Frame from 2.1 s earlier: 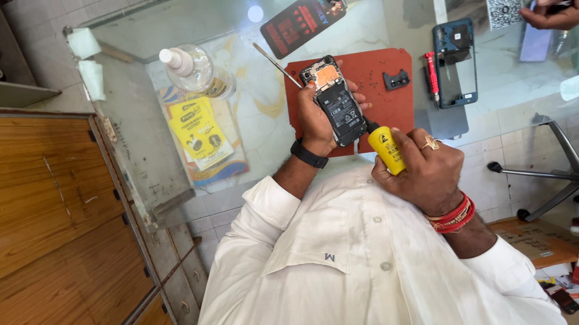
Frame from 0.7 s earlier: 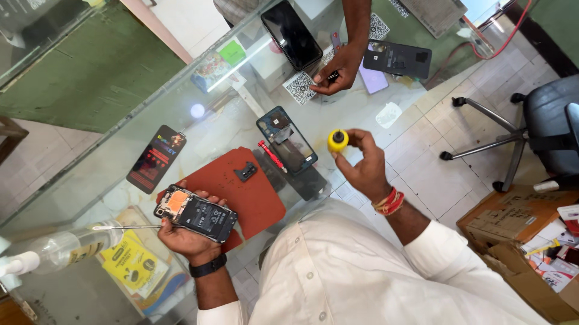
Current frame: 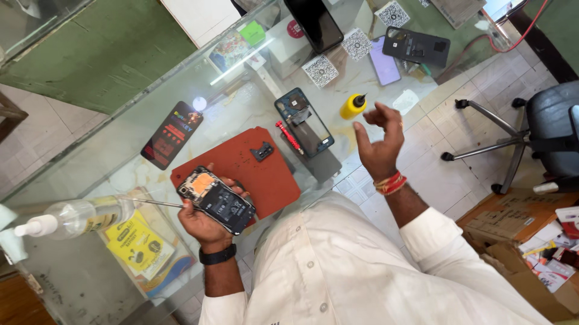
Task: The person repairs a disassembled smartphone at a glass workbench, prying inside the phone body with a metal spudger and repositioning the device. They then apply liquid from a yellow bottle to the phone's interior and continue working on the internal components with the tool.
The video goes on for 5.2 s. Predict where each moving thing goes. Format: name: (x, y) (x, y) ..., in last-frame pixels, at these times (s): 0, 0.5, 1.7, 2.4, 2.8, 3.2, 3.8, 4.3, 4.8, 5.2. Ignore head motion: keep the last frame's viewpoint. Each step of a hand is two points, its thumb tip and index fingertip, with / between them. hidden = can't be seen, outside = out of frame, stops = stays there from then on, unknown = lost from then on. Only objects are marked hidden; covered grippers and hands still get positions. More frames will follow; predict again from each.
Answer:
opened smartphone body with exposed battery: (216, 200) (230, 215) (231, 205) (224, 213) stops
thin metal spudger: (161, 203) (222, 185) (274, 200) (260, 214) (259, 211) (258, 214) (258, 216) (258, 214) (255, 209) (253, 209)
left hand: (186, 198)/(211, 165) (228, 202)/(247, 206) (211, 208)/(216, 197) (227, 212)/(217, 209) (226, 214)/(216, 211) (224, 217)/(214, 215) (223, 221)/(215, 218) (221, 220)/(216, 217) stops
right hand: (353, 126)/(372, 107) (251, 212)/(247, 177) (256, 201)/(258, 200) (240, 215)/(249, 213) (238, 212)/(248, 211) (236, 214)/(246, 216) (236, 216)/(245, 218) (236, 216)/(244, 217) (235, 211)/(242, 215) (233, 211)/(240, 215)

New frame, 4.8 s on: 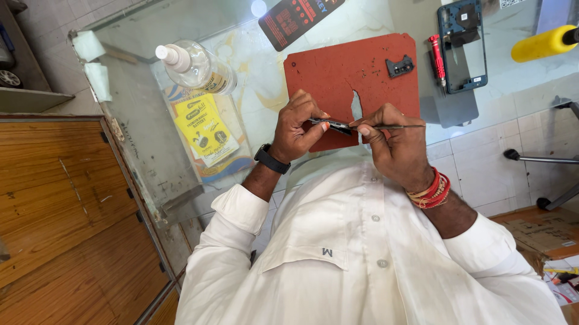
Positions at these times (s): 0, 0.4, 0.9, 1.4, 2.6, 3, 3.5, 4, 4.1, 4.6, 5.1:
thin metal spudger: (387, 127) (385, 127) (382, 153) (380, 152) (378, 133) (378, 130) (380, 129) (377, 133) (377, 132) (372, 136) (375, 110)
left hand: (324, 124)/(321, 121) (324, 124)/(319, 121) (326, 123)/(318, 121) (330, 121)/(322, 119) (332, 122)/(323, 119) (332, 123)/(324, 120) (332, 124)/(324, 120) (335, 133)/(335, 125) (333, 130)/(336, 126) (336, 126)/(341, 120) (340, 120)/(344, 113)
right hand: (362, 123)/(367, 129) (360, 122)/(365, 128) (359, 141)/(367, 143) (356, 138)/(357, 136) (349, 126)/(357, 130) (349, 124)/(356, 128) (350, 123)/(358, 128) (349, 124)/(357, 127) (349, 123)/(356, 126) (347, 125)/(354, 127) (351, 109)/(359, 114)

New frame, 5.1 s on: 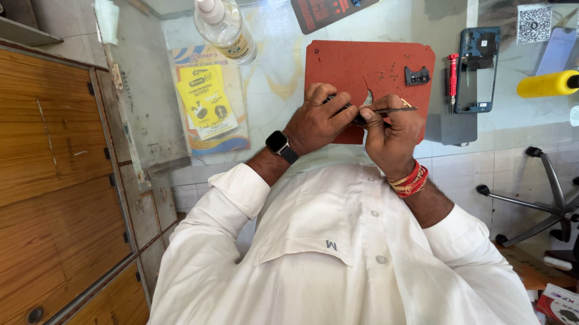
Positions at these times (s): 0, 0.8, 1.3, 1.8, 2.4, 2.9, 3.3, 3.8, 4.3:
thin metal spudger: (387, 110) (392, 122) (391, 139) (390, 129) (392, 127) (393, 128) (402, 139) (405, 162) (390, 159)
left hand: (347, 116)/(354, 108) (350, 117)/(355, 111) (349, 118)/(352, 115) (348, 122)/(347, 119) (347, 119)/(349, 118) (348, 121)/(350, 121) (348, 120)/(349, 122) (342, 122)/(345, 122) (338, 126)/(341, 126)
right hand: (364, 104)/(370, 111) (370, 112)/(372, 116) (364, 123)/(374, 126) (366, 117)/(372, 124) (367, 114)/(373, 121) (367, 116)/(373, 121) (383, 127)/(387, 127) (376, 140)/(388, 142) (362, 138)/(375, 137)

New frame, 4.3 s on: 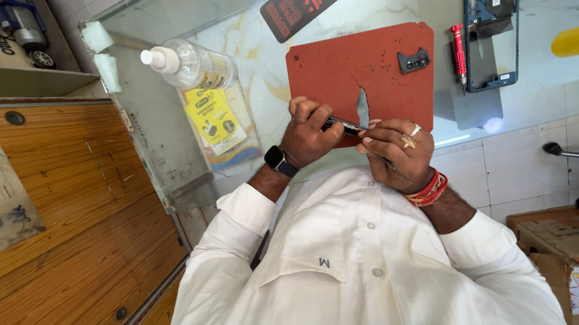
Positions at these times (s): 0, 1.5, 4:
thin metal spudger: (387, 162) (387, 131) (446, 76)
left hand: (337, 127)/(337, 128) (347, 119)/(344, 124) (334, 131)/(337, 118)
right hand: (354, 143)/(367, 141) (356, 119)/(366, 124) unknown

